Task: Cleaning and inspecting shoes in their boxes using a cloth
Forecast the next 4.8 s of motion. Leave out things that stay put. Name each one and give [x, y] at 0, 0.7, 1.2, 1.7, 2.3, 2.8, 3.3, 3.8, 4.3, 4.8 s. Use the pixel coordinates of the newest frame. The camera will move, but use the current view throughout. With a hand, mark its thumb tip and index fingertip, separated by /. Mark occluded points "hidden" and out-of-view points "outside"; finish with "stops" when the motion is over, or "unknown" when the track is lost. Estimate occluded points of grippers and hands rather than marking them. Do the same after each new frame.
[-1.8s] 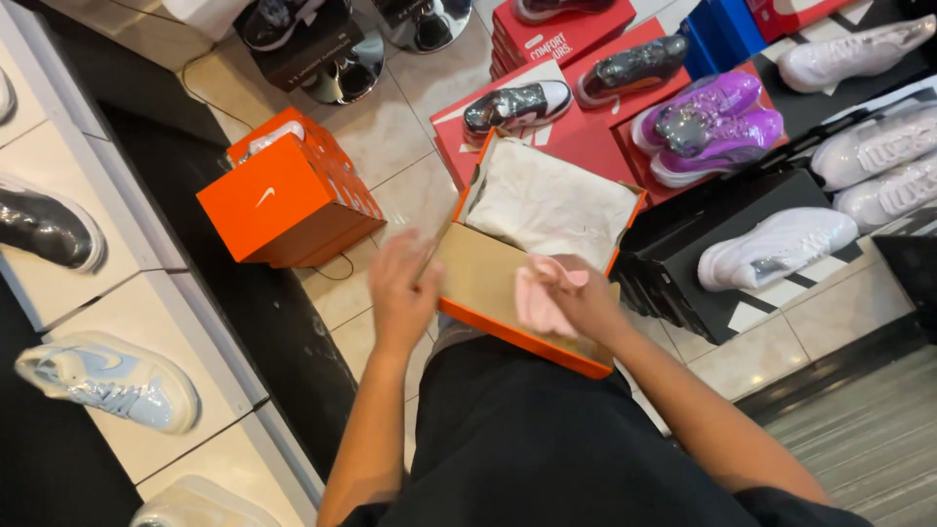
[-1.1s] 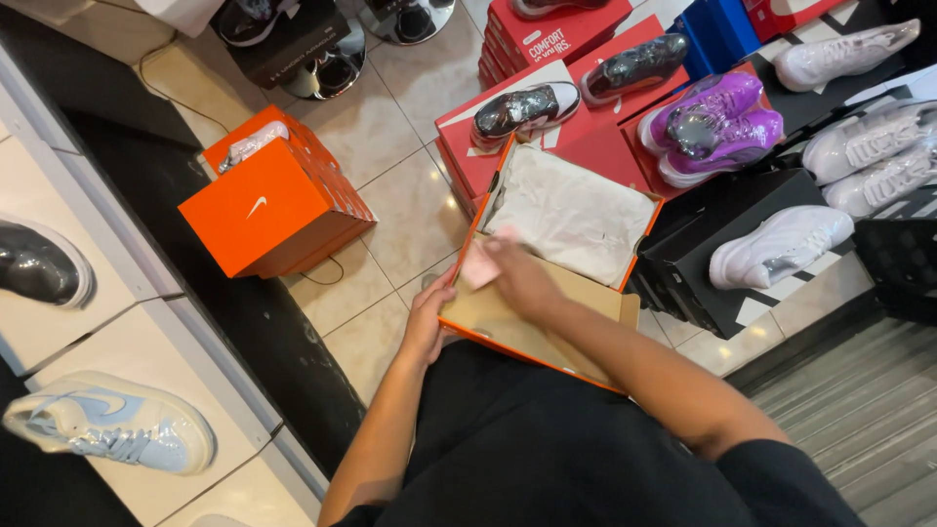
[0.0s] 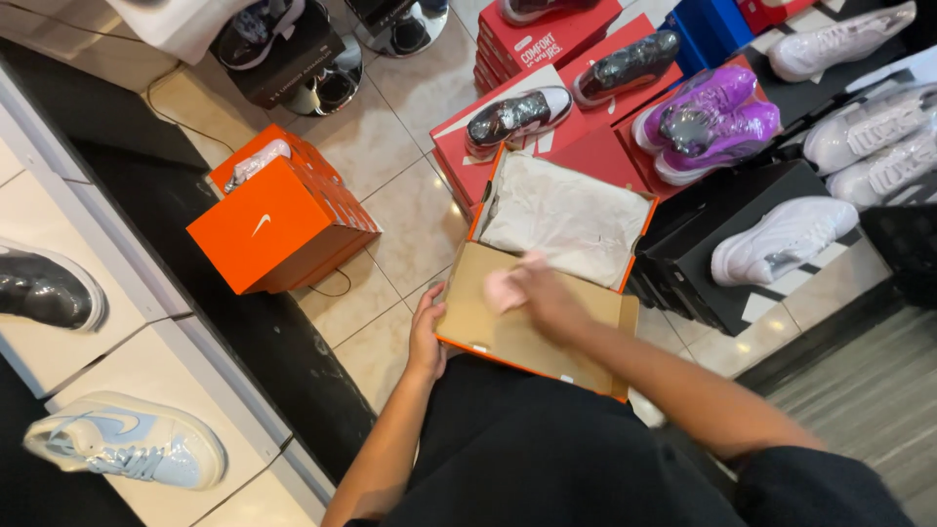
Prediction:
pink cloth: [507, 287] [713, 268] [640, 217] [638, 224] [531, 221] [339, 229] [281, 201] [261, 191] stops
orange Nike shoebox: [550, 266] [608, 177] [583, 92] [592, 84] [389, 170] [114, 185] [105, 149] [126, 121] [140, 116] [164, 120]
left hand: [440, 305]/[440, 284] [487, 168]/[471, 151] [501, 133]/[487, 125] [497, 131]/[483, 135] [345, 218]/[343, 229] [200, 251]/[204, 261] [153, 242]/[166, 258] [141, 224]/[149, 244] [136, 220]/[143, 239] [138, 216]/[141, 234]
right hand: [530, 305]/[511, 286] [690, 245]/[669, 248] [624, 176]/[629, 186] [617, 196]/[621, 202] [501, 203]/[502, 207] [313, 214]/[326, 216] [249, 194]/[269, 186] [233, 185]/[254, 174] [237, 185]/[253, 171] [241, 188]/[257, 172]

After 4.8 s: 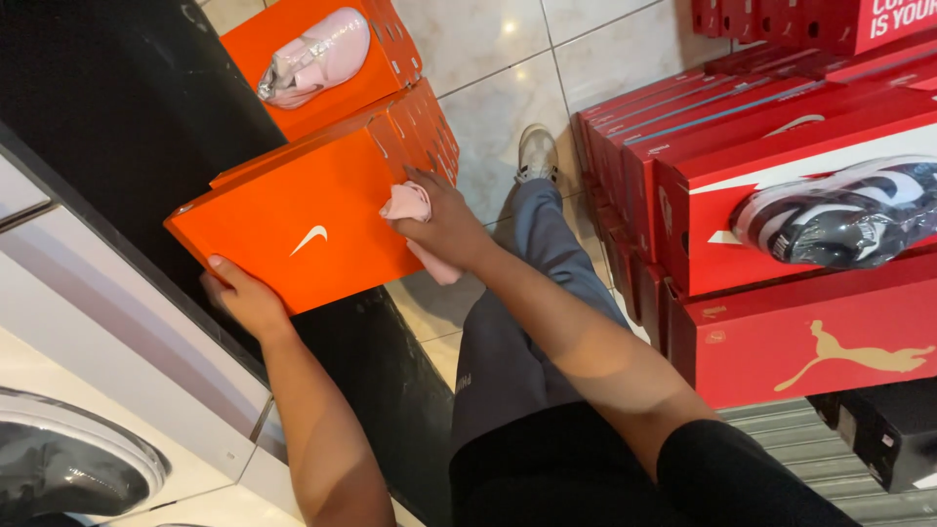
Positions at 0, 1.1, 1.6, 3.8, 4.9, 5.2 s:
pink cloth: [416, 222] [730, 417] outside outside outside outside
orange Nike shoebox: [300, 227] outside stops
black and white sneaker: [837, 217] [837, 217] outside outside outside hidden
left hand: [214, 250]/[217, 256] [739, 312]/[763, 273] [926, 197]/[932, 108] outside unknown
right hand: [391, 227]/[404, 169] [717, 401]/[748, 371] outside unknown

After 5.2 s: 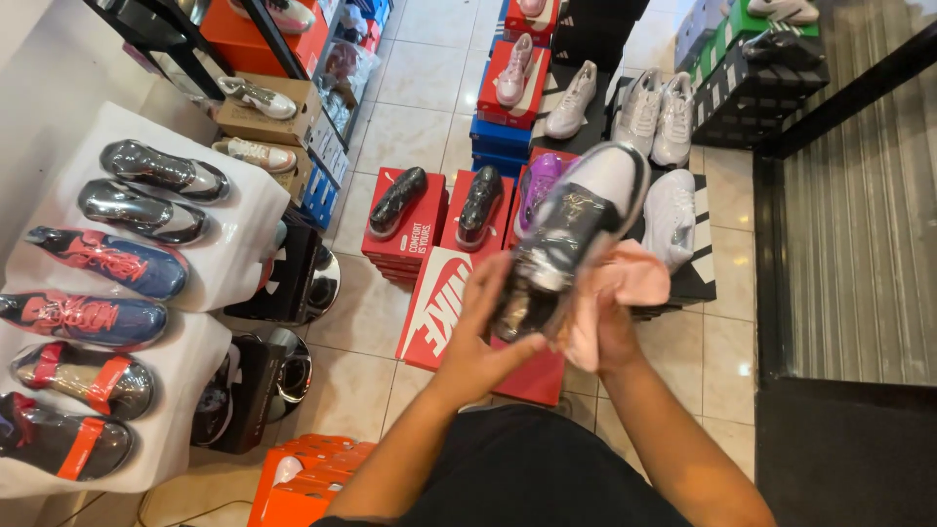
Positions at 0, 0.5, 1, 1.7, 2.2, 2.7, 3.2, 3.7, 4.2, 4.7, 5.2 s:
pink cloth: [615, 290] [626, 299] [617, 287] [585, 345] [549, 290] [600, 324] [606, 314] [539, 344] [529, 364] [553, 315] [557, 255]
black and white sneaker: [568, 239] [520, 282] [536, 311] [518, 256] [530, 234] [557, 301] [568, 294] [494, 376] [488, 396] [507, 307] [514, 274]
left hand: [546, 343]/[507, 259] [474, 264]/[529, 260] [506, 278]/[540, 285] [513, 265]/[500, 237] [546, 295]/[513, 246] [524, 282]/[517, 246] [575, 359]/[538, 294] [530, 443]/[475, 390] [503, 456]/[468, 400] [510, 357]/[488, 307] [514, 310]/[489, 278]
right hand: [604, 284]/[562, 263] [619, 280]/[621, 242] [566, 301]/[585, 255] [564, 336]/[549, 294] [537, 287]/[530, 245] [596, 284]/[571, 276] [600, 295]/[560, 296] [506, 330]/[503, 341] [493, 358]/[510, 359] [527, 304]/[536, 304] [532, 254]/[542, 257]

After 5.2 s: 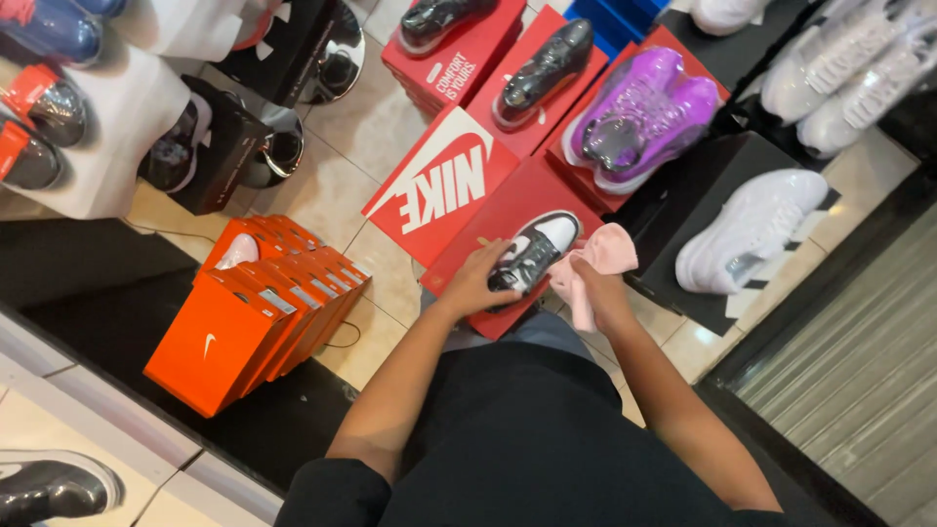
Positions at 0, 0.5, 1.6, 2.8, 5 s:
pink cloth: [594, 263] [521, 163] [522, 200] [392, 252] [432, 318]
black and white sneaker: [533, 253] [522, 316] stops
red Nike shoebox: [442, 187] [456, 212] [408, 251] [457, 282] [408, 194]
left hand: [513, 292]/[504, 239] [427, 242]/[419, 252] [389, 282]/[343, 249] [401, 304]/[340, 256] [336, 278]/[367, 260]
right hand: [563, 250]/[576, 252] [510, 171]/[518, 160] [493, 202]/[510, 167] [386, 278]/[377, 233] [414, 380]/[422, 322]

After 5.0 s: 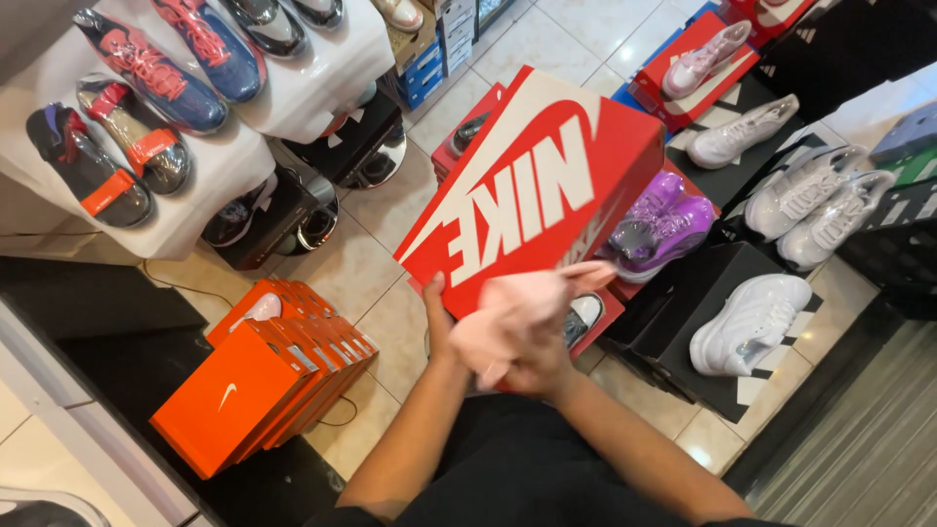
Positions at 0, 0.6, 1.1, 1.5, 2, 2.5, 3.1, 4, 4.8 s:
pink cloth: [515, 315] [654, 245] [630, 199] [731, 272] [580, 313] [494, 385] [426, 368] [267, 300] outside
red Nike shoebox: [527, 198] [570, 195] [539, 223] [535, 236] [463, 319] [349, 403] [290, 379] [135, 430] [134, 503]
left hand: [437, 268]/[453, 268] [499, 297]/[458, 279] [480, 256]/[463, 222] [473, 283]/[481, 268] [440, 359]/[423, 343] [322, 442]/[308, 386] [260, 380]/[263, 353] [243, 461]/[218, 435] [278, 481]/[277, 482]
right hand: [487, 373]/[507, 315] [608, 269]/[616, 223] [623, 235]/[607, 223] [705, 283]/[755, 255] [575, 334]/[586, 303] [508, 327]/[473, 342] [399, 314]/[409, 319] [239, 275]/[246, 297] outside

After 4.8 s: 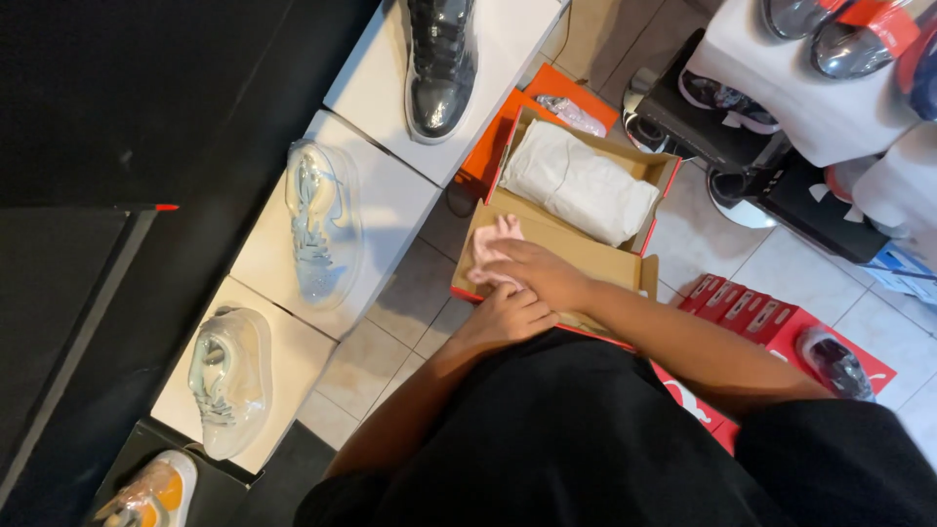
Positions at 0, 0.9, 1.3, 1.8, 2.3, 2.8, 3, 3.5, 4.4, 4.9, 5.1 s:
pink cloth: [495, 249] [528, 221] [617, 254] [701, 273] [658, 251] [659, 266] [652, 325] outside [718, 507] [684, 293] [670, 257]
black and white sneaker: outside outside outside outside outside outside outside outside [743, 493] [718, 234] [706, 196]
red Nike shoebox: [568, 227] [567, 222] [574, 222] [618, 186] [610, 167] [621, 173] [639, 176] [658, 182] stops
left hand: [558, 326]/[553, 316] [547, 320]/[541, 313] [554, 303]/[553, 291] [637, 155]/[641, 119] [620, 155]/[622, 121] [623, 174]/[636, 137] [634, 191]/[652, 167] [630, 461]/[664, 452] [652, 432]/[707, 407] [614, 196]/[673, 164] [607, 170]/[660, 137]
right hand: [503, 290]/[486, 266] [524, 252]/[521, 232] [623, 270]/[611, 257] [694, 246]/[700, 221] [658, 216]/[653, 216] [686, 249]/[682, 256] [682, 320]/[675, 320] outside [746, 504]/[751, 486] [709, 283]/[720, 266] [689, 247]/[702, 233]

